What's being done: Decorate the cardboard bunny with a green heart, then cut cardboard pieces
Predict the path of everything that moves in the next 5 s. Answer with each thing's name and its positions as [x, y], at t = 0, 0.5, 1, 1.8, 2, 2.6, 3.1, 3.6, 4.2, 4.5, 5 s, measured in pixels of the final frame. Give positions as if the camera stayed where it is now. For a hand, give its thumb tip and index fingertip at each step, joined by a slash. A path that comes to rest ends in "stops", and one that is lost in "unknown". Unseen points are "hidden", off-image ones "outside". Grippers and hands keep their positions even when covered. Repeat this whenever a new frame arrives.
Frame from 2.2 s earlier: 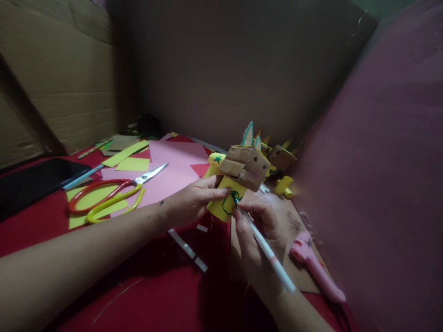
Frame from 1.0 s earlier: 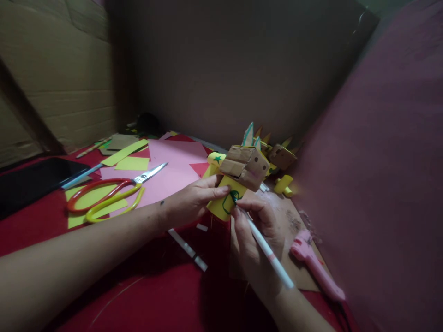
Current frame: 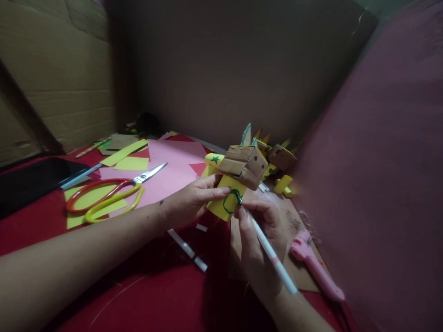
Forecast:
white marker with green tip: [267, 244] [264, 245] [262, 247] [259, 247] [260, 247] stops
left hand: [232, 191]/[241, 184] [229, 185]/[240, 188] [227, 183]/[239, 185] stops
right hand: [243, 212]/[241, 208] [240, 212]/[239, 208] [237, 216]/[239, 210] stops

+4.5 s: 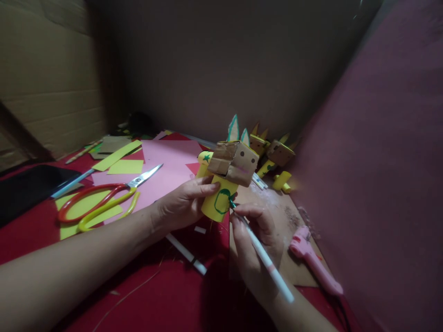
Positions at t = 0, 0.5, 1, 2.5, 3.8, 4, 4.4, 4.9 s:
left hand: [222, 186]/[232, 181] [221, 186]/[233, 182] [222, 187]/[232, 182] [225, 191]/[234, 188] [224, 190]/[235, 191] [225, 187]/[236, 193] [223, 182]/[237, 196] [225, 184]/[236, 192]

